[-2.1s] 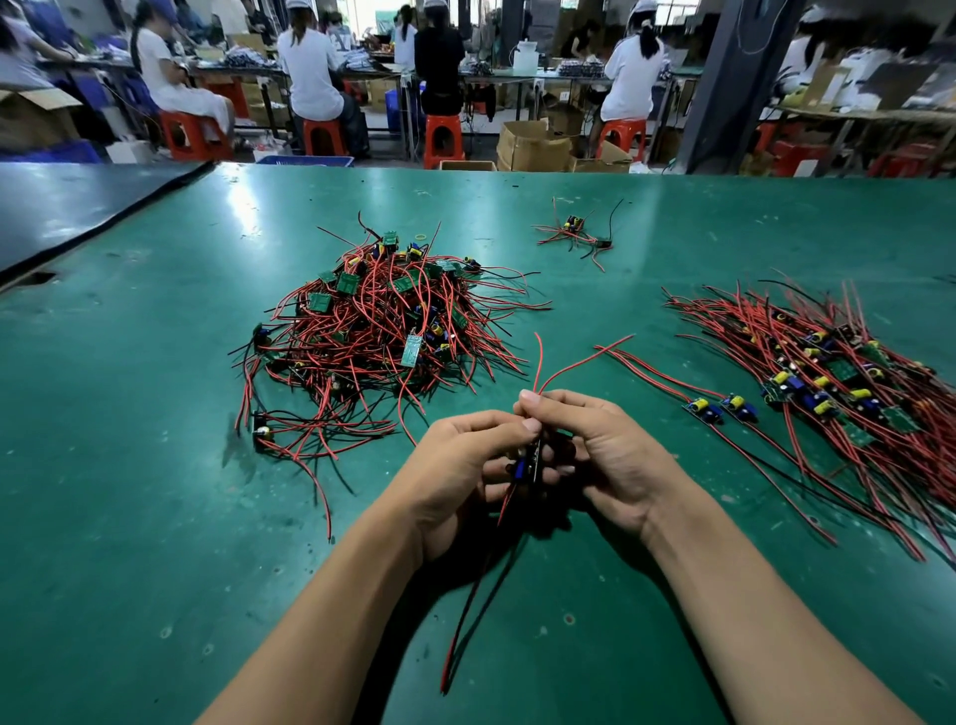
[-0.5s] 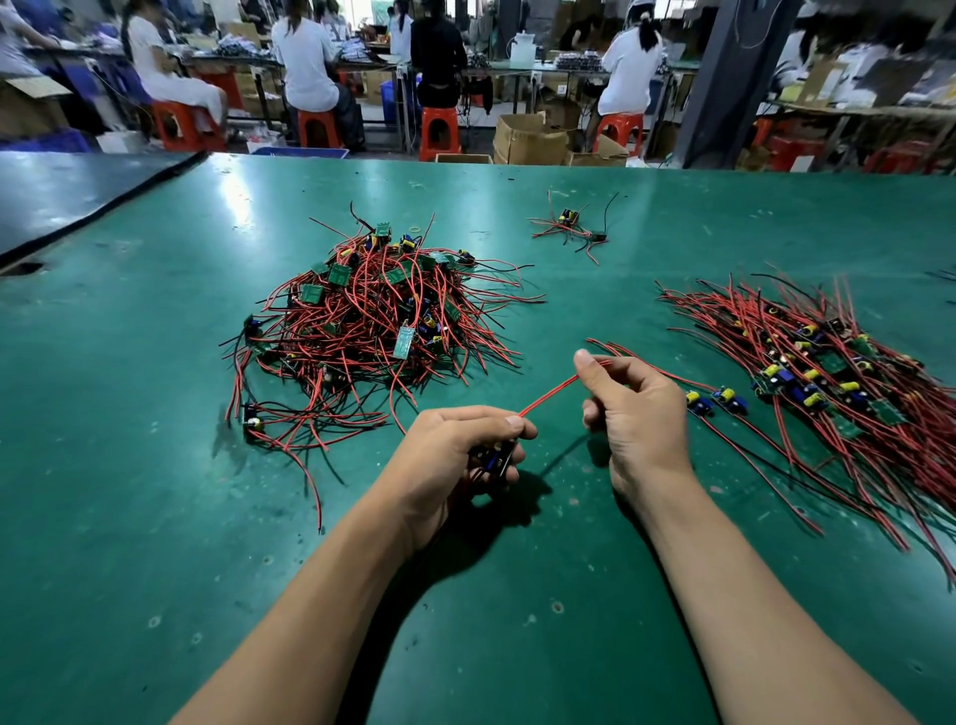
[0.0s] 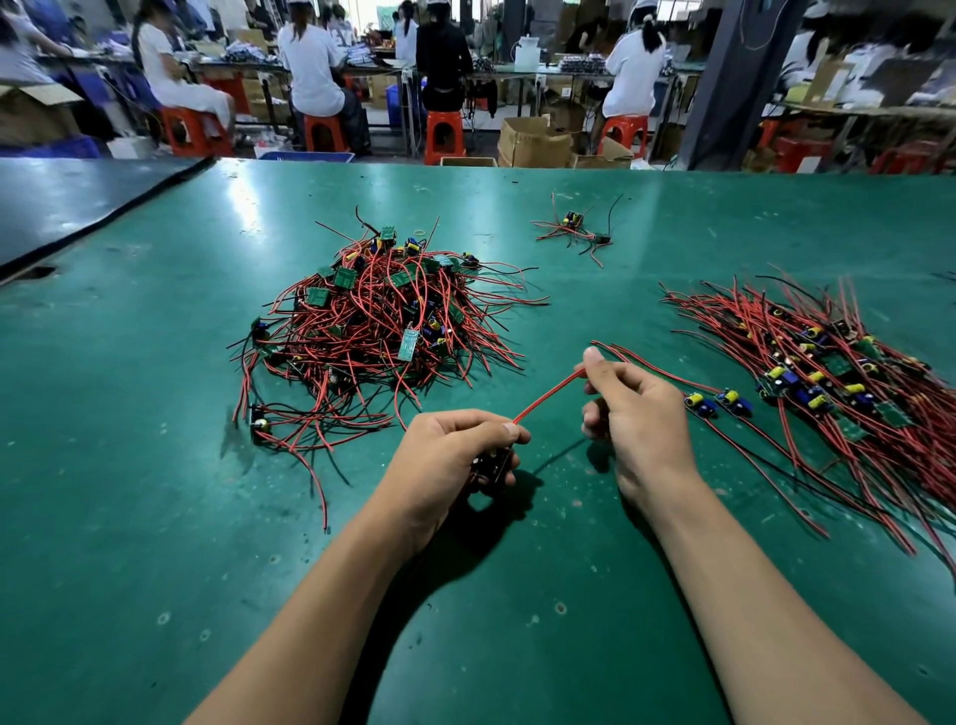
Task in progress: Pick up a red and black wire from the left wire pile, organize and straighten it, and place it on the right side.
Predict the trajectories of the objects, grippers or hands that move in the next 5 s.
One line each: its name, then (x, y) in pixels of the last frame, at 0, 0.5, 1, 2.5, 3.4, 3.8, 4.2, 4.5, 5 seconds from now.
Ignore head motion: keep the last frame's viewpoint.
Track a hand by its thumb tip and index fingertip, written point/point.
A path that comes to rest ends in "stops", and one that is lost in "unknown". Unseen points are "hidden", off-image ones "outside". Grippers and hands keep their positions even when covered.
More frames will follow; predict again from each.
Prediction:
small circuit board with red and black wires: (490, 466) (489, 456) (494, 465) (510, 457) (591, 414) (602, 415) (667, 390) stops
small circuit board with red and black wires: (408, 344) (408, 344) (408, 344) (408, 344) (408, 344) (414, 345) (473, 391) (490, 411) (519, 433)
left hand: (514, 434)/(529, 444) (511, 421)/(520, 428) (519, 430)/(526, 443) (504, 391)/(531, 425) (459, 386)/(464, 371) (449, 401)/(433, 353) (465, 401)/(443, 367) (490, 416)/(468, 421) (519, 423)/(505, 416)
right hand: (585, 350)/(575, 370) (513, 397)/(499, 397) (565, 361)/(537, 373) (599, 332)/(579, 363) (574, 407)/(591, 375) (508, 424)/(513, 410) (583, 402)/(592, 391) (532, 411)/(539, 392) (501, 404)/(502, 404)

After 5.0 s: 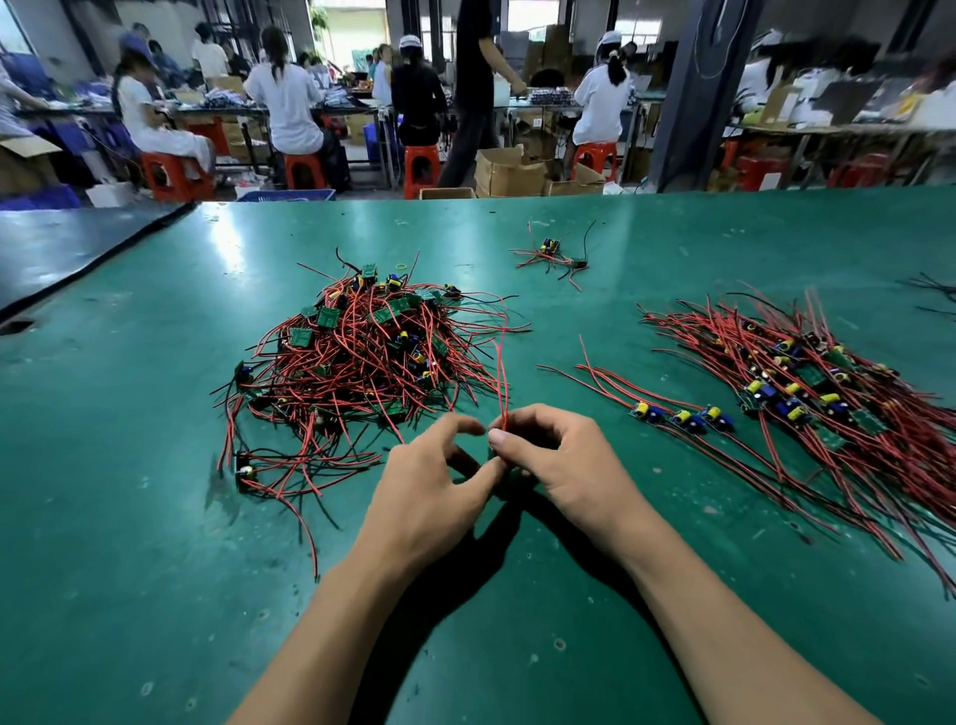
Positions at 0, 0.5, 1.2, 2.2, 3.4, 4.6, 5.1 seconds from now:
small circuit board with red and black wires: (508, 466) (495, 479) (454, 445) (480, 472) (483, 479) (497, 510) (493, 510)
left hand: (508, 455)/(493, 449) (490, 453)/(510, 465) (451, 408)/(459, 411) (488, 444)/(499, 449) (496, 452)/(510, 467) (523, 477)/(527, 494) (520, 472)/(526, 493)
right hand: (489, 437)/(490, 437) (482, 430)/(492, 441) (502, 414)/(512, 441) (479, 429)/(463, 444) (489, 432)/(478, 455) (560, 394)/(542, 404) (570, 384)/(560, 405)

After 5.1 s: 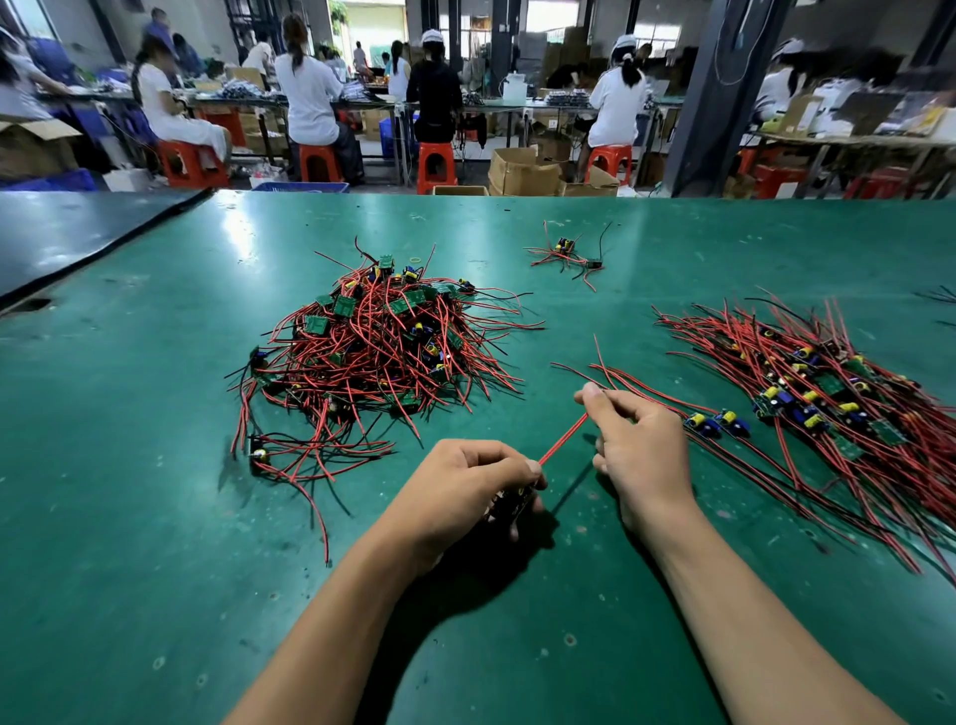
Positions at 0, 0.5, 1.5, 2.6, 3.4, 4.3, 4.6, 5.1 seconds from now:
small circuit board with red and black wires: (509, 504) (497, 429) (510, 433) (504, 477) (502, 493) (498, 499) (502, 507) (493, 487)
left hand: (537, 467)/(542, 488) (479, 406)/(496, 406) (500, 410)/(532, 431) (521, 447)/(530, 463) (528, 463)/(538, 476) (531, 467)/(541, 481) (533, 471)/(543, 487) (521, 454)/(531, 468)
right hand: (588, 382)/(577, 403) (531, 429)/(521, 421) (529, 400)/(534, 443) (516, 426)/(513, 422) (550, 406)/(543, 404) (570, 388)/(567, 400) (578, 382)/(577, 406) (520, 414)/(511, 430)

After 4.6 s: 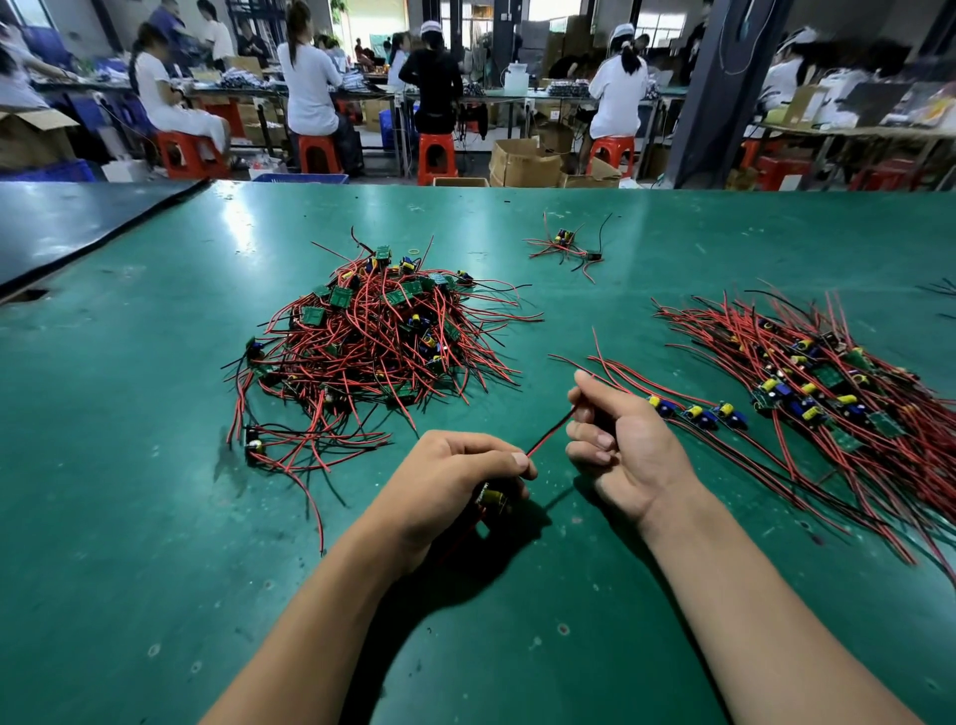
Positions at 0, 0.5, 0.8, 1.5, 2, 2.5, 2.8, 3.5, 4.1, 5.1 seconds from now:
small circuit board with red and black wires: (494, 498) (486, 478) (491, 496) (498, 456) (501, 434) (567, 426) (626, 415) (665, 409) stops
small circuit board with red and black wires: (402, 395) (402, 395) (402, 395) (402, 395) (402, 395) (402, 395) (407, 396) (416, 398) (415, 402) (460, 426)
left hand: (527, 462)/(537, 478) (515, 445)/(525, 459) (530, 459)/(536, 480) (473, 389)/(508, 426) (438, 369)/(512, 401) (453, 386)/(486, 402) (422, 393)/(392, 367) (412, 424)/(405, 383) (426, 419)/(404, 384) (465, 423)/(438, 416)
right hand: (573, 373)/(572, 397) (514, 406)/(505, 421) (565, 378)/(554, 390) (584, 354)/(548, 387) (477, 448)/(487, 409) (514, 436)/(520, 408) (544, 427)/(556, 406) (523, 438)/(527, 424) stops

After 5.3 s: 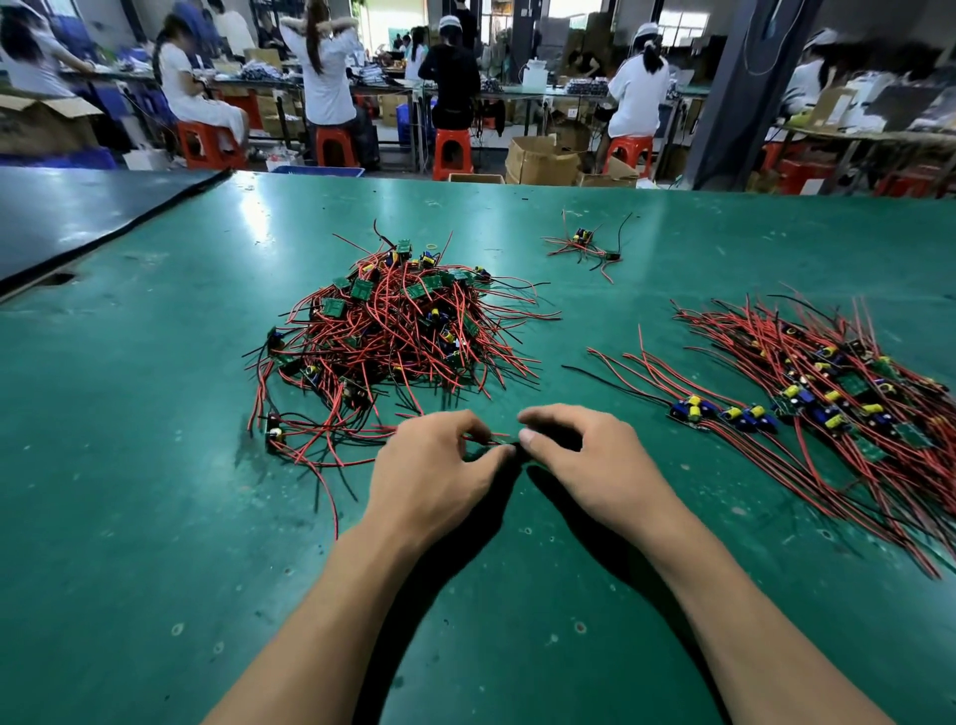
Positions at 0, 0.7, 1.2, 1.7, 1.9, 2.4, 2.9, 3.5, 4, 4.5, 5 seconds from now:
small circuit board with red and black wires: (515, 448) (529, 410) (557, 413) (536, 426) (517, 412) (540, 454) (520, 461) (525, 488) (530, 499) (532, 507) (519, 479)
left hand: (520, 440)/(491, 437) (522, 421)/(514, 416) (571, 438)/(571, 483) (546, 427)/(550, 443) (526, 414)/(536, 422) (549, 450)/(559, 457) (527, 436)/(544, 451) (552, 450)/(559, 472) (552, 462)/(565, 480) (558, 474)/(565, 493) (538, 445)/(553, 466)
right hand: (523, 431)/(518, 420) (533, 405)/(524, 398) (557, 387)/(561, 379) (537, 396)/(543, 394) (540, 397)/(530, 395) (532, 401)/(525, 424) (523, 417)/(508, 427) (585, 378)/(564, 387) (570, 394)/(554, 403) (623, 369)/(619, 384) (531, 404)/(513, 425)

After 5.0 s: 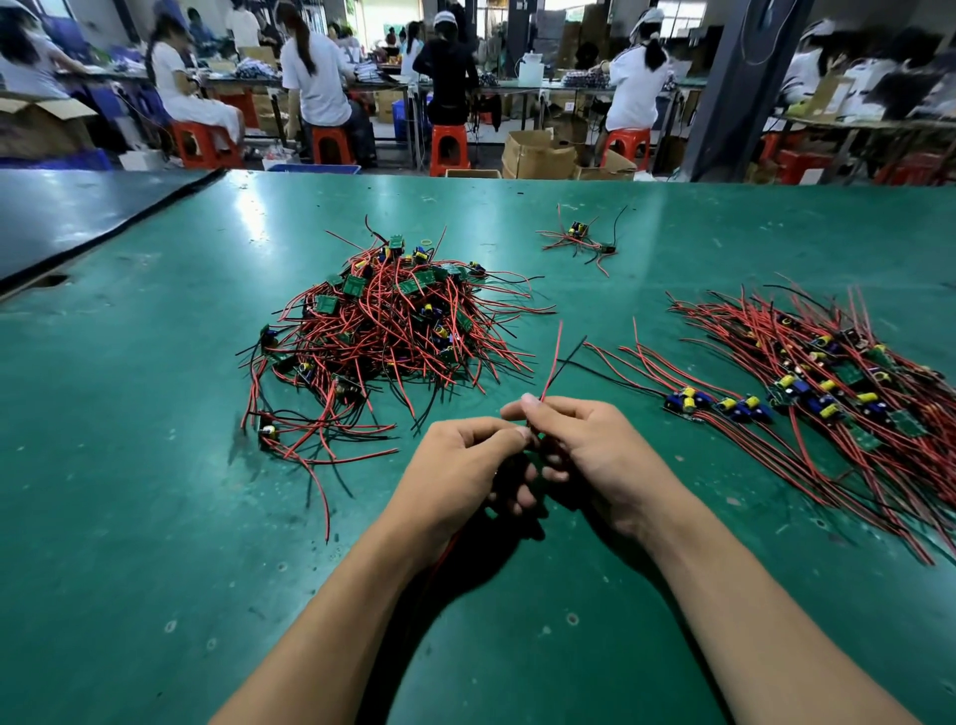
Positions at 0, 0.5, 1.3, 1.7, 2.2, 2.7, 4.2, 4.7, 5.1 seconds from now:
small circuit board with red and black wires: (509, 472) (524, 493) (517, 432) (485, 388) (501, 374) (525, 458) (518, 487) (524, 506) (526, 473)
left hand: (529, 438)/(544, 458) (553, 462)/(565, 483) (473, 369)/(533, 405) (483, 376)/(497, 363) (509, 419)/(516, 386) (531, 432)/(529, 433) (538, 461)/(556, 474) (551, 482)/(567, 494) (523, 413)/(549, 448)
right hand: (522, 398)/(504, 419) (604, 363)/(587, 373) (592, 353)/(548, 383) (477, 448)/(486, 452) (549, 359)/(549, 398) (508, 394)/(529, 423) (521, 412)/(509, 432) (586, 368)/(576, 381) (606, 344)/(560, 379)

